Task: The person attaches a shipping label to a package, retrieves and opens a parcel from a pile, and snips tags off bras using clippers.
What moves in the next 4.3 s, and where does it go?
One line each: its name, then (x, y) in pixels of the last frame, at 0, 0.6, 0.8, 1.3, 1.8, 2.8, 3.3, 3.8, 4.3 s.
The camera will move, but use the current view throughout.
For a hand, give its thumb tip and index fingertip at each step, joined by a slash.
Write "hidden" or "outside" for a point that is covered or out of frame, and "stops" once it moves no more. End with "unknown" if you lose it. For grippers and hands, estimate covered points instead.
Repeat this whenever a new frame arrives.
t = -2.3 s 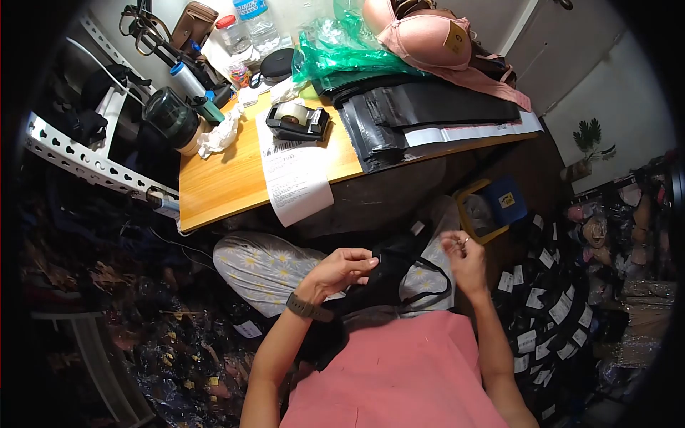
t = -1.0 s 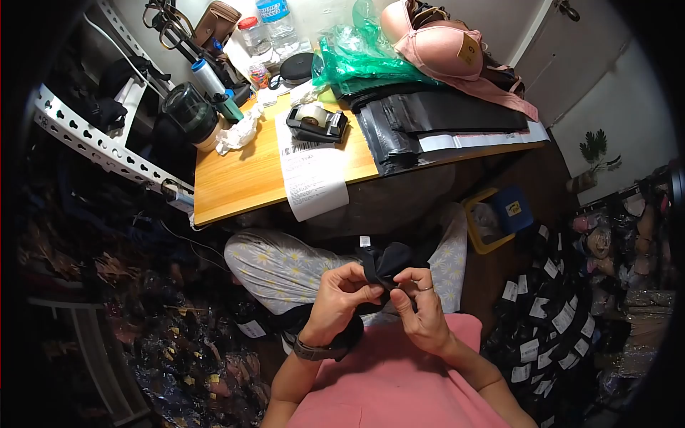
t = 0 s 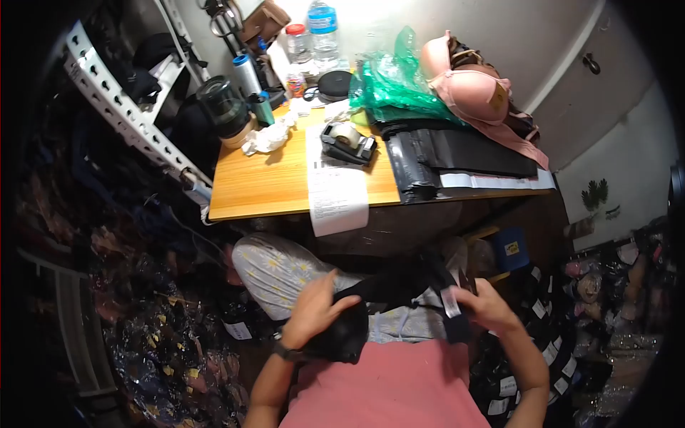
black bra: (369, 300) (352, 273) (333, 297) (322, 306) stops
pink bra: (469, 91) (469, 91) (469, 91) (459, 84) (525, 51) (408, 296) (431, 285) (442, 287) (424, 294)
black thread snips: (467, 285) (485, 276) (500, 306) (500, 89) (559, 80) (459, 318) (473, 281) (487, 296) (439, 312)
yellow hang tag: (499, 98) (499, 98) (499, 98) hidden hidden (434, 289) (491, 258) hidden hidden
left hand: (355, 301)/(335, 276) (239, 312)/(239, 306) (257, 340)/(258, 329) (329, 353)/(327, 338) (360, 338)/(355, 322) (416, 300)/(417, 285) (425, 305)/(425, 291) (433, 289)/(433, 278) (413, 295)/(417, 288)
right hand: (453, 295)/(457, 304) (468, 285)/(478, 292) (495, 312)/(497, 303) (482, 107)/(474, 80) (550, 57)/(553, 58) (430, 323)/(455, 282) (487, 257)/(474, 260) (481, 286)/(485, 272) (440, 321)/(448, 300)

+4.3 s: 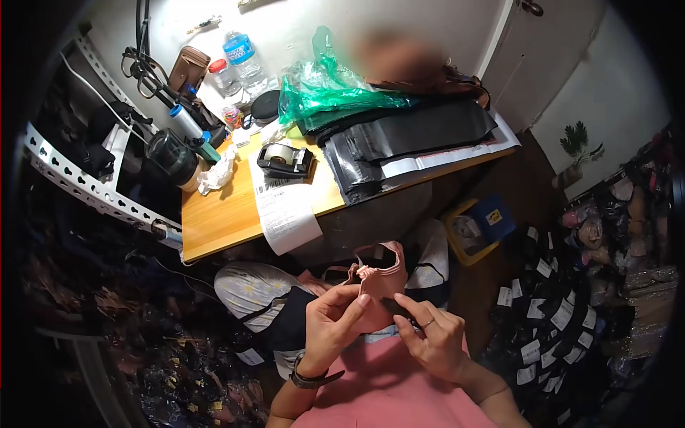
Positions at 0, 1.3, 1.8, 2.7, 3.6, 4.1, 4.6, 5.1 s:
pink bra: (377, 294) (366, 299) (385, 303) (355, 287) (359, 292) (365, 299) (279, 341) (293, 320)
black thread snips: (396, 309) (454, 285) (445, 293) (403, 323) (400, 311) (468, 277) (286, 331) (285, 328)
left hand: (363, 297)/(368, 289) (385, 348)/(392, 340) (329, 316)/(346, 335) (369, 312)/(369, 296) (369, 317)/(375, 310) (217, 326)/(227, 305) (261, 335)/(257, 324) (289, 335)/(295, 326)
right hand: (401, 318)/(402, 295) (448, 286)/(446, 283) (425, 309)/(420, 314) (405, 329)/(408, 306) (399, 320)/(401, 299) (455, 302)/(433, 294) (290, 340)/(276, 317) (302, 333)/(284, 316)

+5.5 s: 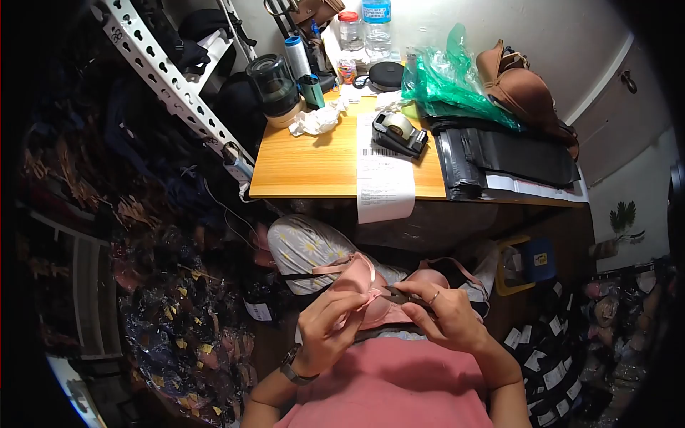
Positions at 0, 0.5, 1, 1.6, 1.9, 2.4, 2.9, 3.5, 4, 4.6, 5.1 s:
pink bra: (380, 294) (384, 292) (384, 294) (398, 309) (398, 313) (378, 289) (376, 288) (371, 289) stops
black thread snips: (398, 296) (398, 297) (415, 283) (435, 274) (476, 340) (449, 262) (454, 301) (437, 328) (460, 289) (443, 290) (462, 287)
left hand: (362, 308)/(364, 296) (359, 311)/(371, 298) (348, 311)/(360, 301) (377, 294)/(375, 281) (408, 275)/(400, 287) (416, 303)/(401, 284) (414, 304)/(417, 287) (408, 303)/(409, 284) (407, 293)/(412, 285) (416, 301)/(424, 275) (412, 299)/(417, 295)
right hand: (403, 307)/(402, 286) (406, 307)/(405, 289) (422, 289)/(421, 274) (430, 283)/(423, 285) (468, 350)/(468, 349) (439, 273)/(433, 269) (450, 309)/(459, 281) (433, 308)/(433, 297) (434, 294)/(430, 299) (442, 288)/(451, 267) (438, 291)/(438, 296)

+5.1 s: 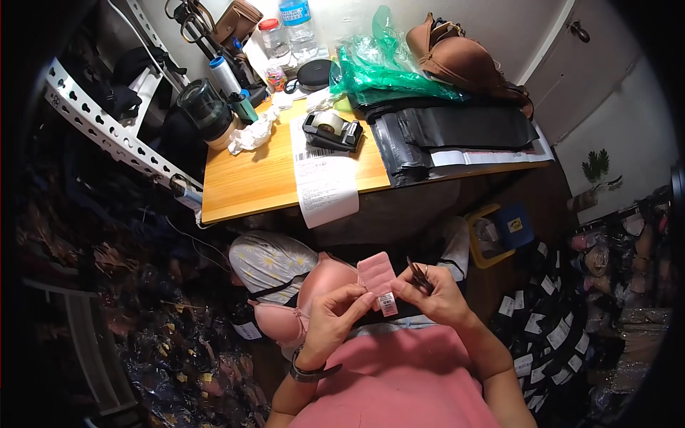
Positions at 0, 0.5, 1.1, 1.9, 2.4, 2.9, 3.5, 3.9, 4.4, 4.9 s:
pink bra: (319, 294) (328, 286) (368, 322) (369, 316) (367, 318) (369, 317) (367, 319) (396, 314) (394, 277) (406, 267)
black thread snips: (420, 276) (510, 235) (506, 260) (499, 258) (499, 261) (497, 259) (498, 259) (525, 249) (420, 283) (418, 277)
small white fabric label: hidden hidden (438, 284) (433, 278) (431, 280) (431, 277) (430, 276) (435, 283) (406, 273) (413, 268)
left hand: (369, 298)/(374, 293) (348, 316)/(318, 287) (228, 318)/(232, 316) (326, 312)/(330, 304) (315, 302)/(321, 292) (341, 324)/(344, 314) (294, 270)/(292, 253) (427, 270)/(423, 269) (389, 271)/(393, 262) (397, 274)/(399, 263)
right hand: (393, 285)/(396, 290) (485, 230)/(485, 228) (493, 258)/(495, 263) (489, 255)/(489, 261) (488, 255)/(489, 266) (487, 254)/(488, 264) (488, 255)/(489, 264) (512, 239)/(510, 245) (427, 291)/(428, 279) (418, 281)/(421, 267)

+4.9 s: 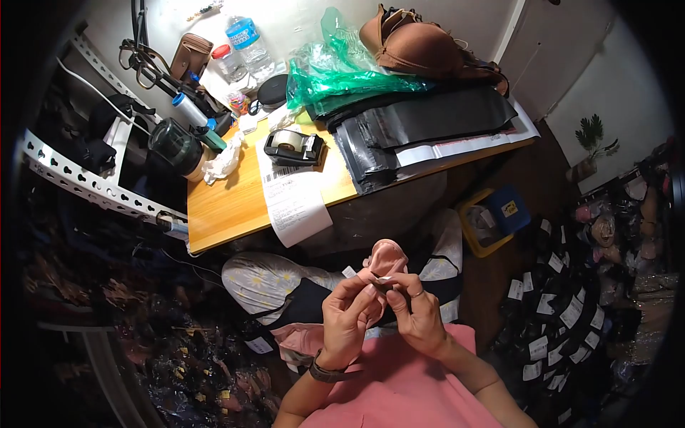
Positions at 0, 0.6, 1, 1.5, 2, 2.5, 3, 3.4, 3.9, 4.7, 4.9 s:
pink bra: (377, 278) (387, 270) (392, 265) (395, 272) (393, 275) (393, 282) (383, 342) (356, 309) (313, 303) (324, 308) (327, 307)
brown bra: (417, 47) (417, 47) (417, 47) (417, 47) (417, 47) (417, 47) (417, 47) (417, 47) (417, 47) (408, 42) (397, 44)
black thread snips: (390, 288) (392, 278) (394, 273) (466, 257) (399, 291) (399, 305) (452, 297) (460, 284) (479, 267) (403, 73) (386, 47)
small white fabric label: (383, 279) (394, 274) (402, 272) hidden hidden hidden hidden hidden hidden hidden hidden
left hand: (367, 287)/(370, 275) (377, 280)/(379, 270) (382, 277)/(384, 268) (381, 274)/(384, 268) (385, 290)/(383, 282) (384, 298)/(381, 293) (395, 324)/(402, 314) (318, 349)/(308, 328) (195, 343)/(189, 349) (380, 330)/(375, 317) (372, 325)/(368, 316)
right hand: (390, 292)/(392, 277) (399, 281)/(393, 270) (405, 276)/(399, 267) (462, 250)/(455, 240) (406, 299)/(409, 281) (403, 305)/(405, 290) (444, 313)/(429, 309) (444, 274)/(427, 282) (461, 277)/(451, 276) (400, 64)/(391, 43) (392, 48)/(391, 37)

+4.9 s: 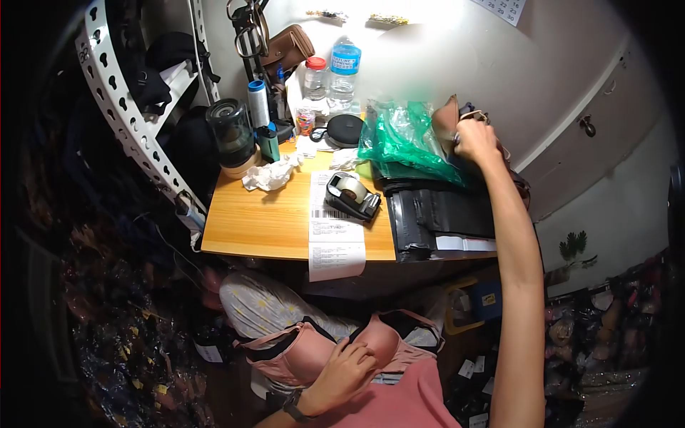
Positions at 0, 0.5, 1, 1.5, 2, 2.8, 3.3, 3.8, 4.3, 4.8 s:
pink bra: (340, 349) (319, 370) stops
brown bra: (462, 137) (560, 210) (372, 336) (361, 339) (367, 337) (387, 341) (385, 339) (392, 339) (402, 334) (399, 335)
black thread snips: (458, 139) (622, 191) (425, 339) (415, 376) (434, 405) (406, 366) (422, 363) (427, 388) (419, 387) (447, 362)
left hand: (376, 373)/(374, 364) (395, 375)/(399, 362) (360, 343)/(374, 342) (363, 356)/(371, 353) (370, 352)/(376, 350) (388, 364)/(385, 353) (387, 367)/(388, 353) (385, 363)/(385, 348) (388, 353)/(394, 344) (405, 385)/(406, 363)
right hand: (463, 143)/(465, 132) (594, 181)/(590, 171) (406, 378)/(423, 346) (396, 380)/(407, 363) (411, 409)/(412, 408) (408, 373)/(415, 359) (416, 370)/(425, 352) (407, 382)/(413, 376) (414, 375)/(422, 365) (427, 374)/(425, 350)

